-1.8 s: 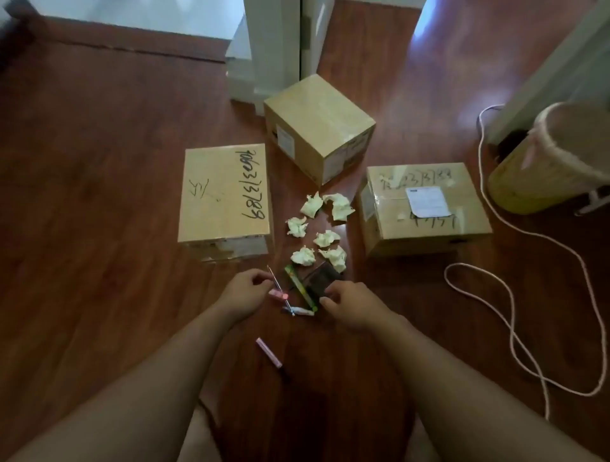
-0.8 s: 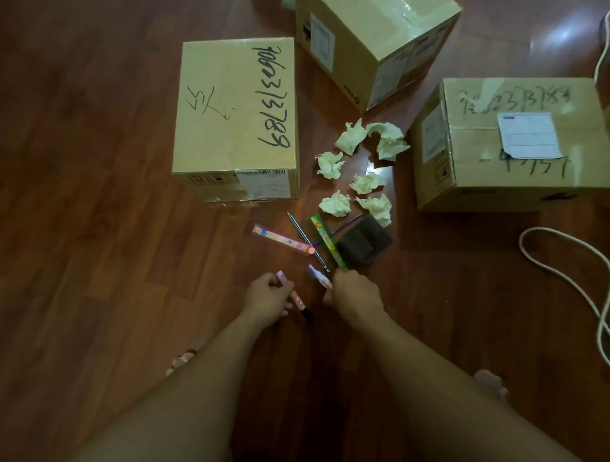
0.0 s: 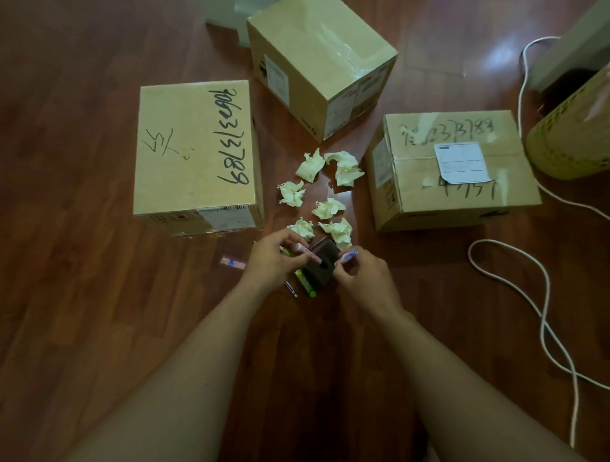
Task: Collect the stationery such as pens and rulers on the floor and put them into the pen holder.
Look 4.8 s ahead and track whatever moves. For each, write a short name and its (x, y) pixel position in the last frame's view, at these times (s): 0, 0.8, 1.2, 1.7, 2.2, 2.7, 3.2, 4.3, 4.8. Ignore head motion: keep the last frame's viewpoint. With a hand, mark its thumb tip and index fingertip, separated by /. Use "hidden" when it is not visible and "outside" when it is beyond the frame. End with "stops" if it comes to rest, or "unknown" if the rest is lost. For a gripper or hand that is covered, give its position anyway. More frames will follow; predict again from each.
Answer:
pink marker with black cap: (310, 254) (327, 274) stops
pink ruler: (244, 266) (262, 271) (251, 288) (258, 295) (267, 252) (313, 256) (323, 256) (338, 267) (338, 267)
blue pencil: (289, 287) (289, 287) (270, 263) (271, 275) (308, 231) (359, 284) (352, 271) (360, 261) (360, 261)
green ruler: (301, 276) (301, 276) (301, 276) (301, 276) (301, 276) (301, 276) (301, 276) (295, 270) (288, 285)
thin dark blue pen: (305, 254) (305, 254) (305, 254) (305, 254) hidden hidden hidden (299, 256) (280, 253)
left hand: (307, 258)/(304, 250) (251, 267)/(259, 258) (258, 291)/(250, 280) (255, 298)/(252, 290) (262, 245)/(255, 242) (307, 251)/(303, 245) (320, 234)/(311, 244) (287, 284)/(284, 285) (267, 285)/(264, 285)
right hand: (337, 266)/(339, 261) (280, 288)/(289, 287) (297, 288)/(300, 278) (285, 309)/(297, 298) (327, 267)/(339, 264) (376, 317)/(393, 295) (361, 274)/(369, 269) (298, 288)/(309, 294) (299, 295)/(302, 294)

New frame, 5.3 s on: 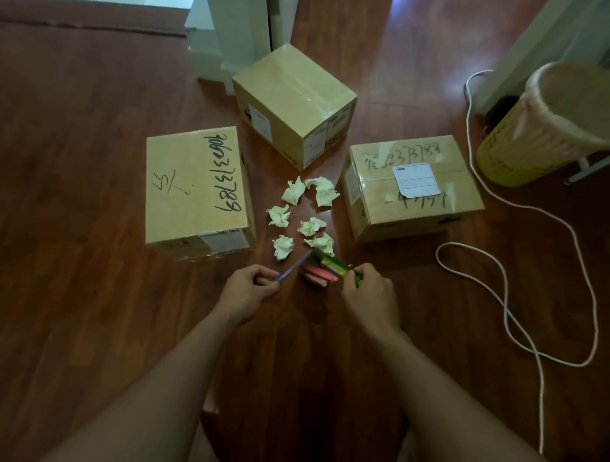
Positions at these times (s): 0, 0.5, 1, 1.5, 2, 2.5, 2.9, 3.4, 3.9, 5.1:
green ruler: (339, 268) (331, 267) (324, 268) (324, 268) hidden hidden hidden hidden hidden hidden
thin dark blue pen: (294, 267) (292, 273) (311, 278) (311, 278) hidden hidden hidden hidden hidden hidden
black mesh pen holder: (317, 267) (317, 267) (317, 267) (320, 268) (330, 245) hidden hidden hidden hidden hidden
left hand: (275, 288)/(276, 279) (301, 276)/(295, 274) (289, 265)/(293, 253) (300, 272)/(315, 249) (298, 250)/(313, 230) unknown
right hand: (352, 270)/(351, 275) (339, 267)/(335, 273) (348, 283)/(351, 274) (318, 287)/(326, 262) (329, 274)/(337, 237) unknown

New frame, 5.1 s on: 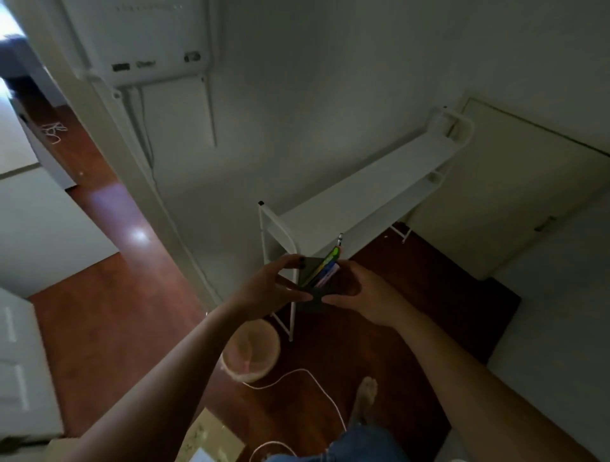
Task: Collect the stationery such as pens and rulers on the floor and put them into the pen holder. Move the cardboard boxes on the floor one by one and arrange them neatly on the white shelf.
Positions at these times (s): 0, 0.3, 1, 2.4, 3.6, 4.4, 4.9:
black mesh pen holder: (318, 282) (327, 251) (333, 229) (339, 232) (318, 268) (311, 268) (311, 268)
left hand: (307, 298)/(306, 258) (323, 268)/(311, 234) (333, 245)/(314, 221) (341, 250)/(320, 230) (322, 281)/(308, 270) (327, 287)/(309, 284) (334, 324)/(312, 324)
right hand: (324, 298)/(330, 262) (334, 264)/(332, 235) (344, 239)/(335, 212) (350, 241)/(337, 219) (324, 272)/(319, 265) (331, 273)/(326, 265) (341, 294)/(332, 293)

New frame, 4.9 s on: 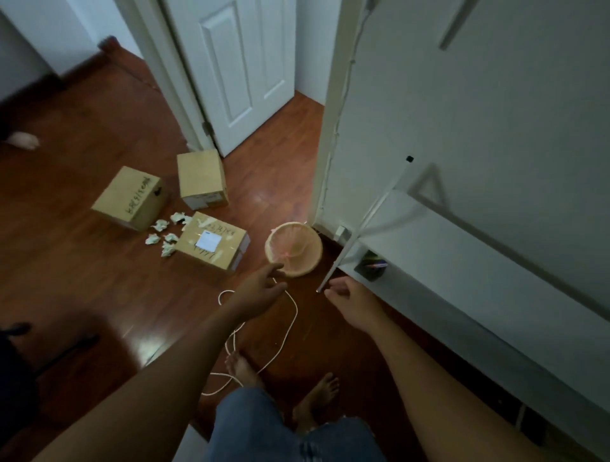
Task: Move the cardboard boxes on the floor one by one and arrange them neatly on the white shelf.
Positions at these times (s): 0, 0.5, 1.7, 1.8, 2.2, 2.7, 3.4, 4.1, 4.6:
cardboard box with white label on top: (213, 242) (213, 242) (213, 242) (213, 242) (213, 242) (213, 242) (211, 241) (210, 238) (191, 189)
left hand: (284, 284)/(282, 263) (148, 280)/(150, 263) outside outside/(7, 172) (58, 172)/(68, 168) (116, 178)/(123, 177) (181, 224)/(179, 221) (179, 226)/(183, 226) (140, 173)/(144, 166)
right hand: (326, 290)/(329, 282) (221, 260)/(226, 255) (82, 154)/(97, 155) (88, 153)/(103, 155) (141, 167)/(156, 168) (189, 193)/(202, 196) (223, 241)/(225, 243) (216, 228)/(231, 230) (200, 176)/(223, 180)

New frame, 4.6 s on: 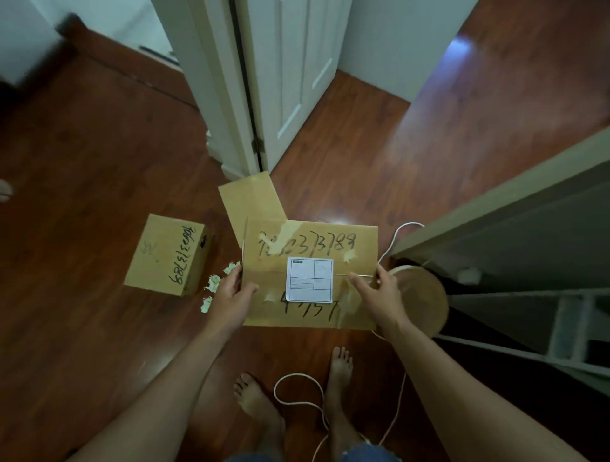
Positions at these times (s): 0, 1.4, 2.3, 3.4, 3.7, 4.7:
cardboard box with white label on top: (310, 274) outside outside outside outside outside
left hand: (254, 283)/(248, 263) outside outside outside outside outside
right hand: (352, 272)/(372, 263) outside unknown

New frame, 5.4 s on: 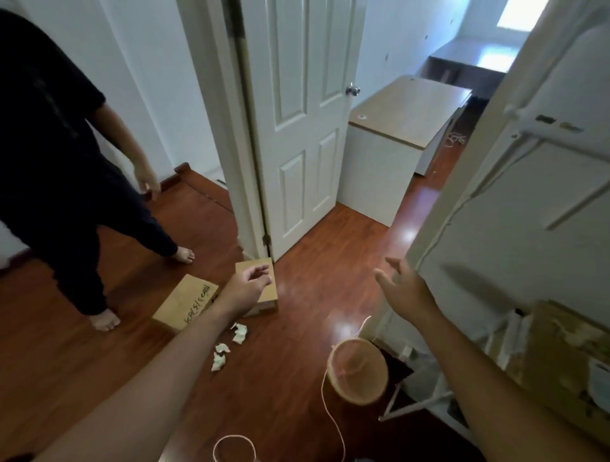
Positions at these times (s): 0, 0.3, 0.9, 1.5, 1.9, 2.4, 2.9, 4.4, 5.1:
cardboard box with plain top: (258, 285) (258, 285) (258, 285) (258, 285) (258, 285) (256, 283) (252, 289) (259, 238) (281, 259)
left hand: (269, 276)/(271, 267) (201, 270)/(204, 263) (197, 238)/(199, 234) (216, 253)/(217, 254) (232, 286)/(233, 288) (245, 297)/(246, 304) (231, 291)/(233, 290) (219, 214)/(222, 217) (237, 222)/(248, 219)
right hand: (375, 270)/(386, 259) (302, 257)/(314, 249) (274, 225)/(282, 223) (261, 231)/(268, 229) (259, 256)/(265, 253) (254, 268)/(261, 259) (263, 285)/(272, 280) (284, 225)/(295, 232) (309, 259)/(321, 272)

